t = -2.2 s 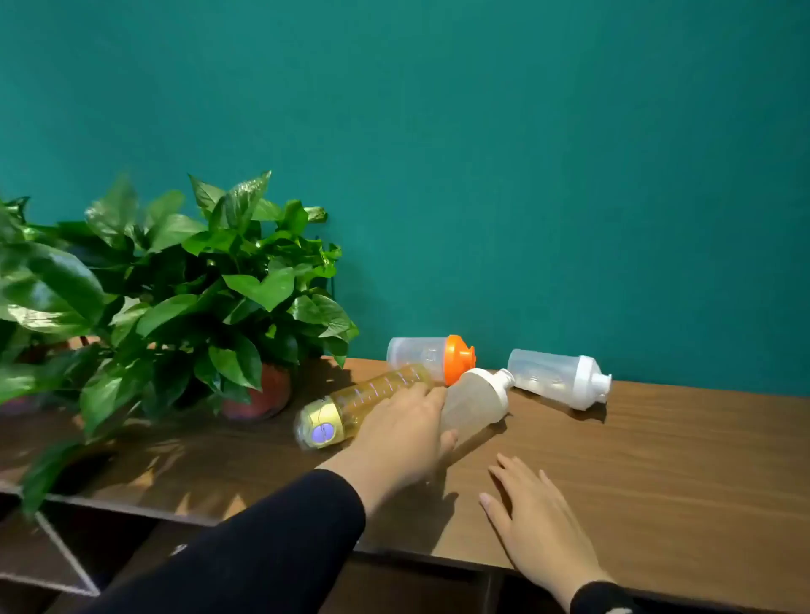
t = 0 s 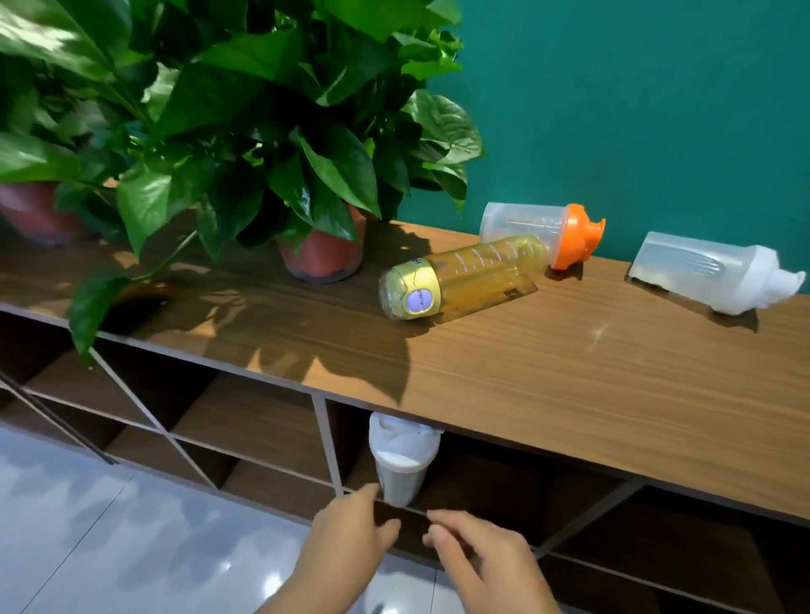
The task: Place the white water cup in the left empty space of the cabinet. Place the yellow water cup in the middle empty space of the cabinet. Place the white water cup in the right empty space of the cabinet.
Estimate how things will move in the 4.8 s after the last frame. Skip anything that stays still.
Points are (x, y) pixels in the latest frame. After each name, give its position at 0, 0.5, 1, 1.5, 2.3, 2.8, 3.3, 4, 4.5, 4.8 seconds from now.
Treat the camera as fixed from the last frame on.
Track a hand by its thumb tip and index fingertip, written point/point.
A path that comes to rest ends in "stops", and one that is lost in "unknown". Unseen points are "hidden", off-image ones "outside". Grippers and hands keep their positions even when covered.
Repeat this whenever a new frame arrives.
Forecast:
yellow water bottle with purple button: (464, 277) (478, 275) (527, 333) (605, 580) (504, 471) (507, 471) (515, 488) stops
clear shaker cup with white lid: (713, 275) (713, 275) (713, 275) (713, 275) (713, 275) (713, 275) (713, 275) (713, 275) (737, 272) outside

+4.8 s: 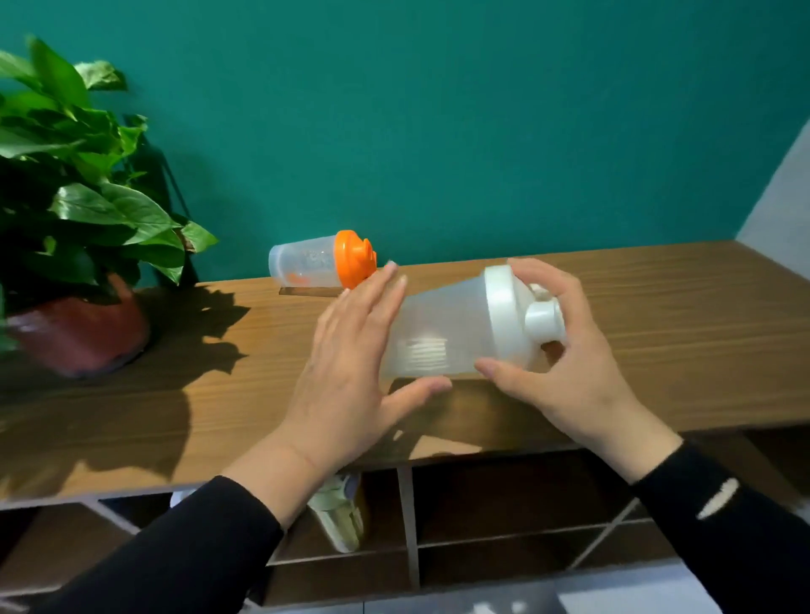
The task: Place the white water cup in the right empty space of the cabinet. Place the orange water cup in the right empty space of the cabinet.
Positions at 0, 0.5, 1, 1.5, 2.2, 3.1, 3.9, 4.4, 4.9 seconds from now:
clear shaker cup with white lid: (466, 325) (530, 575) (470, 496) (472, 487) (469, 493) stops
clear shaker cup with orange lid: (323, 261) (323, 261) (323, 261) (323, 261) (323, 261) (337, 261) (453, 308) (659, 539) (578, 489)
left hand: (444, 380)/(400, 279) outside/(508, 517) (475, 531)/(457, 509) (456, 526)/(439, 479) (449, 555)/(441, 533) (354, 292)/(331, 229) (473, 358)/(427, 274) outside/(635, 501) (589, 507)/(568, 467)
right hand: (479, 363)/(511, 274) outside/(553, 521) (457, 532)/(486, 490) (462, 525)/(501, 461) (477, 545)/(507, 509) (450, 354)/(460, 329) (495, 343)/(497, 310) (678, 564)/(699, 494) (605, 480)/(610, 467)

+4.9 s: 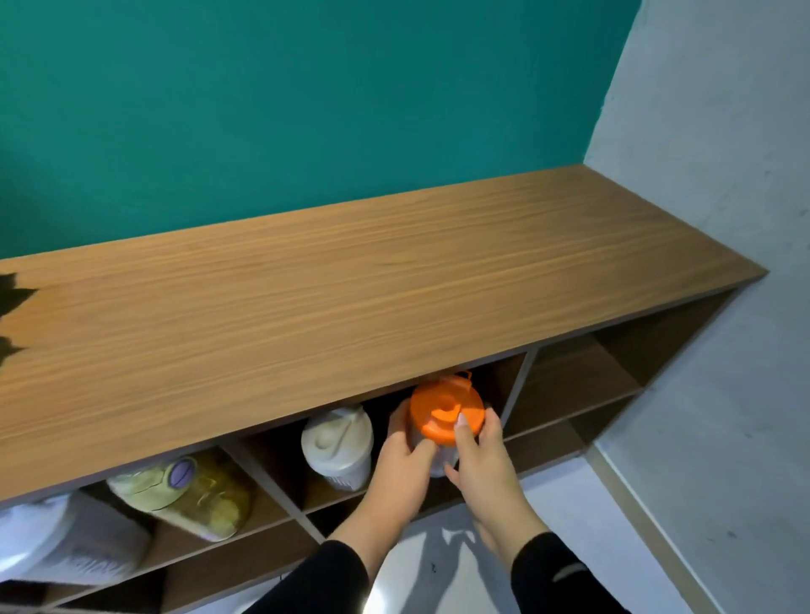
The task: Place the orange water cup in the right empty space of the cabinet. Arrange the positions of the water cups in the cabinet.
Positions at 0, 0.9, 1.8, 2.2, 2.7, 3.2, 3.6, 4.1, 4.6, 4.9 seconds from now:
yellow water bottle with purple button: (185, 495) (185, 495) (185, 495) (185, 495) (185, 495) (185, 495) (185, 496) (199, 486) (206, 483) (206, 483)
left hand: (445, 437)/(430, 403) (418, 434)/(408, 404) (412, 453)/(419, 448) (328, 502)/(307, 484) (331, 489)/(312, 446) (184, 570)/(202, 567) (177, 562)/(170, 531) (184, 534)/(171, 487) (72, 590)/(53, 582) (61, 585)/(39, 546)
right hand: (458, 408)/(470, 395) (469, 412)/(476, 404) (457, 438)/(447, 448) (378, 469)/(377, 456) (364, 463)/(359, 439) (259, 557)/(258, 550) (212, 524)/(223, 496) (214, 527)/(214, 500) (149, 564)/(150, 533) (89, 573)/(94, 506)

